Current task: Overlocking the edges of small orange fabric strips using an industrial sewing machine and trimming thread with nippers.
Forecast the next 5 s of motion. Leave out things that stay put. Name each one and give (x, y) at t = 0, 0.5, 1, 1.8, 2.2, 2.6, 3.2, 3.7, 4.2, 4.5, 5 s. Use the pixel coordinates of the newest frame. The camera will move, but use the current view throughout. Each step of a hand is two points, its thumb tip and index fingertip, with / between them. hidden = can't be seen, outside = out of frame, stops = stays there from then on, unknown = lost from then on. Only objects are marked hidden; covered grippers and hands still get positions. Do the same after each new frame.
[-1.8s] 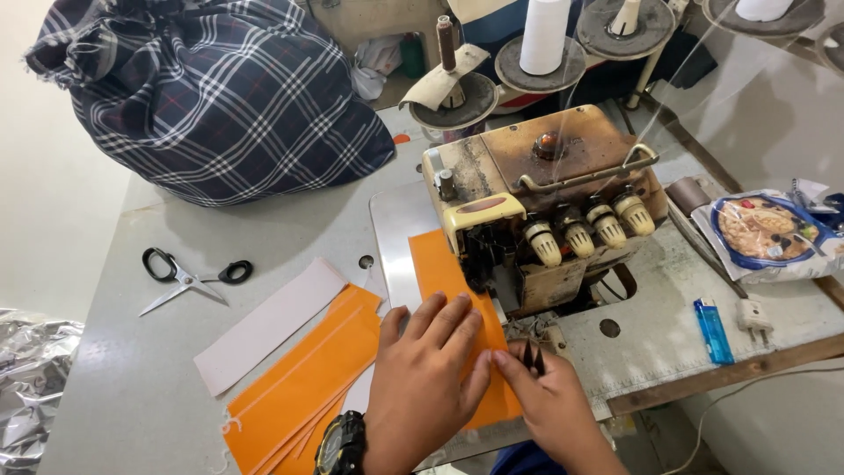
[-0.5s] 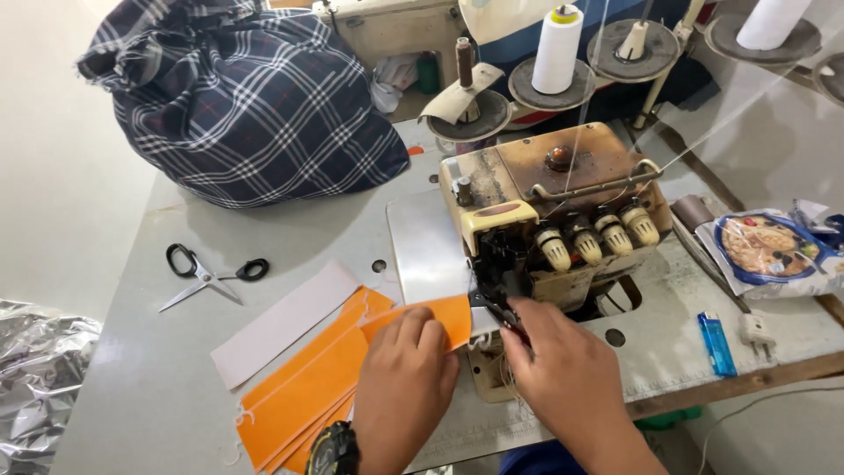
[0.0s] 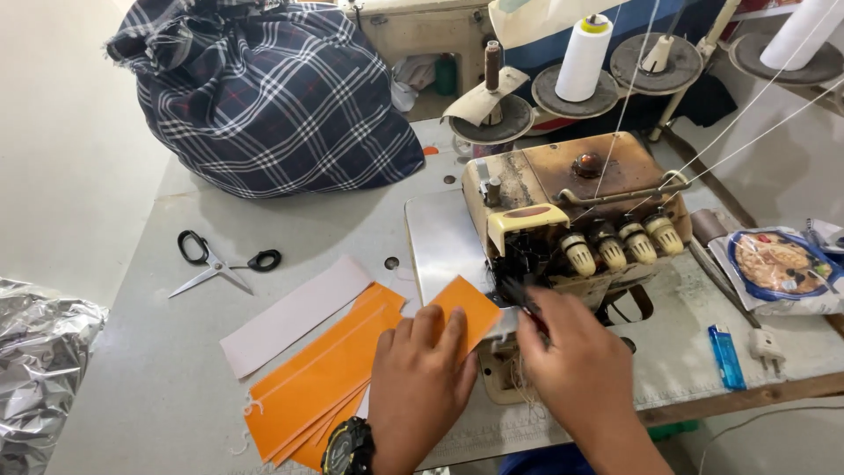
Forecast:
dark thread nippers: (527, 306) (539, 323) (520, 333) (553, 369) (549, 393) (550, 392) (584, 405) (545, 415) (553, 391) (562, 393) (550, 394)
orange fabric strip with white back: (442, 336) (439, 337) (438, 339) (328, 373) (335, 356) (335, 356) (335, 356) (335, 356) (335, 356) (341, 463) (344, 374)
orange fabric strip with white back: (295, 317) (295, 317) (295, 317) (295, 317) (339, 278) (300, 307) (305, 359) (497, 406) (506, 393) (512, 393) (502, 399)
left hand: (474, 354)/(458, 314) (472, 354)/(453, 317) (471, 355)/(453, 320) (405, 375)/(370, 328) (347, 299)/(330, 301) (353, 279)/(363, 273) (302, 307)/(314, 314) (437, 320)/(464, 299) (469, 419)/(454, 419) outside/(417, 446) (361, 300)/(352, 279)
right hand: (526, 324)/(529, 296) (543, 346)/(545, 333) (522, 346)/(521, 323) (534, 379)/(548, 343) (532, 399)/(541, 355) (538, 396)/(542, 356) (534, 398)/(539, 425) (511, 402)/(497, 397) (520, 381)/(511, 388) (528, 384)/(515, 381) (517, 382)/(510, 393)

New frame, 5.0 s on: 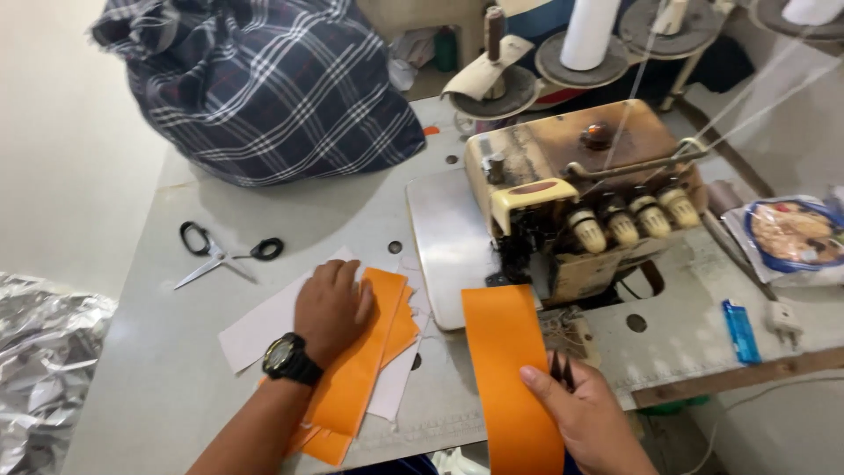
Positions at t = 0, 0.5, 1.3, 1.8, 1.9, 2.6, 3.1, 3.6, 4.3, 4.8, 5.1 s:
dark thread nippers: (562, 373) (556, 357) (564, 380) (546, 335) (545, 334) (559, 342) (499, 287) (580, 305) (568, 389) (567, 378) (572, 389)
orange fabric strip with white back: (513, 380) (521, 376) (519, 362) (479, 260) (474, 247) (416, 260) (445, 309) (465, 322) (529, 382) (525, 370) (526, 367)
left hand: (367, 285)/(357, 264) (508, 338)/(504, 311) (515, 338)/(511, 310) (510, 331)/(507, 319) (510, 324)/(501, 318) (488, 299)/(462, 288) (466, 325)/(473, 305) (506, 357)/(485, 313) (525, 345)/(509, 306) (531, 347)/(518, 307) (527, 343)/(516, 304)
right hand: (528, 362)/(521, 373) (522, 353)/(506, 351) (533, 374)/(541, 393) (519, 328)/(515, 353) (517, 327)/(515, 356) (550, 350)/(553, 315) (507, 304)/(505, 282) (574, 323)/(569, 305) (536, 389)/(518, 384) (534, 372)/(514, 364) (542, 383)/(526, 386)

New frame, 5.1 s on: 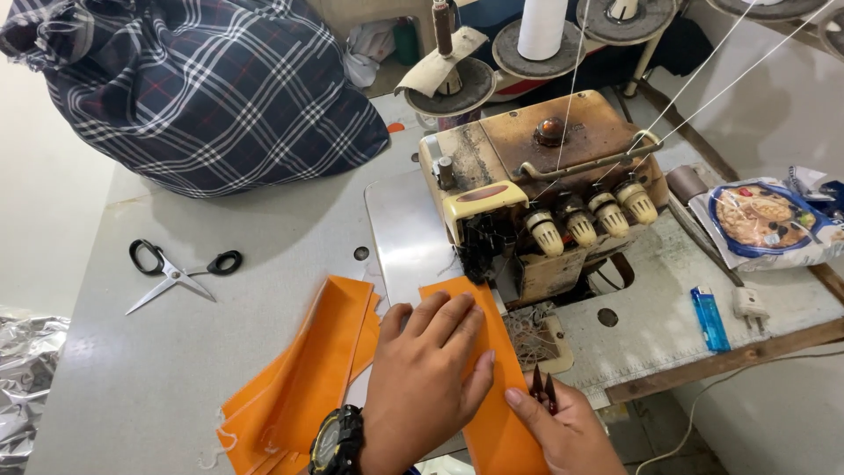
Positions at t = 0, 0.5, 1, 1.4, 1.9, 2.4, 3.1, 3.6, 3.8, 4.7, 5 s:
dark thread nippers: (543, 392) (531, 375) (514, 339) (444, 407) (378, 432) (490, 370) (453, 281) (495, 316) (472, 316) (443, 420) (421, 409)
orange fabric strip with white back: (322, 363) (322, 363) (322, 363) (322, 363) (322, 363) (322, 363) (322, 363) (322, 363) (322, 363) (322, 363) (366, 424)
orange fabric strip with white back: (488, 380) (461, 321) (430, 255) (408, 211) (384, 248) (365, 297) (356, 322) (353, 318) (361, 317) (60, 305) (262, 393)
left hand: (490, 353)/(478, 312) (456, 316)/(462, 298) (472, 320)/(464, 297) (430, 248)/(428, 240) (401, 261)/(392, 274) (428, 361)/(400, 300) (418, 334)/(413, 320) (410, 332)/(414, 319) (414, 333)/(417, 322) (6, 336)/(9, 321) (342, 367)/(330, 354)
right hand: (512, 388)/(497, 391) (503, 370)/(504, 390) (485, 336)/(478, 369) (422, 408)/(423, 367) (403, 436)/(375, 410) (458, 387)/(489, 342) (466, 296)/(477, 310) (489, 335)/(492, 297) (470, 334)/(465, 296) (428, 424)/(424, 368) (427, 417)/(408, 374)

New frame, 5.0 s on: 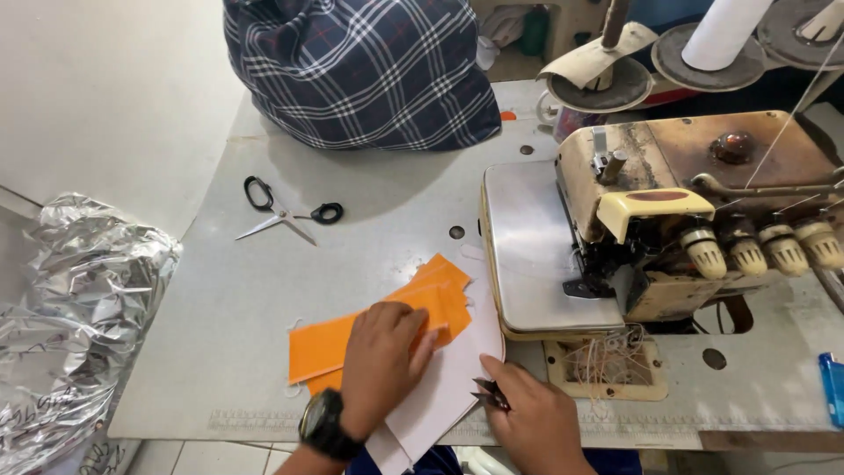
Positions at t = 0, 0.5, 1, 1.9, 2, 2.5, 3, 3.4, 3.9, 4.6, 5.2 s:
dark thread nippers: (492, 395) (502, 402) (527, 409) (638, 442) (599, 451) (627, 446) (635, 424) (640, 427) (644, 435) (628, 356) (621, 363)
orange fabric strip with white back: (438, 393) (465, 354) (443, 370) (388, 322) stops
orange fabric strip with white back: (369, 336) (349, 347) stops
orange fabric strip with white back: hidden (483, 354) (475, 402) (518, 398) (527, 386) (572, 397) (577, 385) (578, 384) (581, 382) (558, 265) (555, 202)
left hand: (434, 334)/(422, 318) (472, 415)/(474, 357) (434, 385)/(454, 381) (529, 412)/(517, 436) (542, 394)/(538, 414) (607, 359)/(598, 332) (615, 366)/(606, 333) (614, 364)/(605, 331) (614, 359)/(606, 325) (612, 357)/(605, 336) (591, 288)/(586, 271)
right hand: (496, 404)/(485, 358) (472, 395)/(471, 366) (493, 393)/(532, 341) (606, 412)/(622, 383) (556, 434)/(550, 412) (584, 427)/(575, 434) (594, 409)/(586, 419) (601, 412)/(592, 419) (605, 419)/(593, 426) (596, 342)/(581, 343) (603, 355)/(599, 350)

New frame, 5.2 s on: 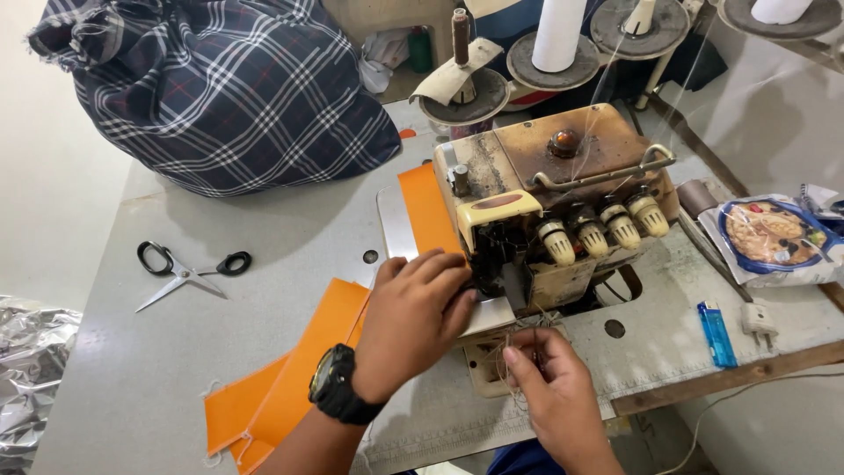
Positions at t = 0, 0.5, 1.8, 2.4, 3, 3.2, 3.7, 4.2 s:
dark thread nippers: (529, 355) (541, 360) (500, 406) (546, 414) (539, 394) (536, 377) (533, 349) (545, 349)
orange fabric strip with white back: (430, 218) (399, 271) (454, 356) (487, 383) (468, 333) (456, 295) (428, 215) (401, 286)
left hand: (476, 293)/(472, 276) (471, 330)/(436, 318) (480, 352)/(453, 311) (488, 347)/(468, 301) (499, 372)/(488, 334) (503, 373)/(490, 336) (468, 297)/(465, 279) (482, 346)/(438, 307)
right hand: (511, 351)/(509, 347) (522, 366)/(530, 333) (462, 413)/(470, 395) (515, 404)/(505, 411) (508, 386)/(518, 413) (511, 370)/(510, 388) (505, 349)/(496, 354) (535, 357)/(541, 322)

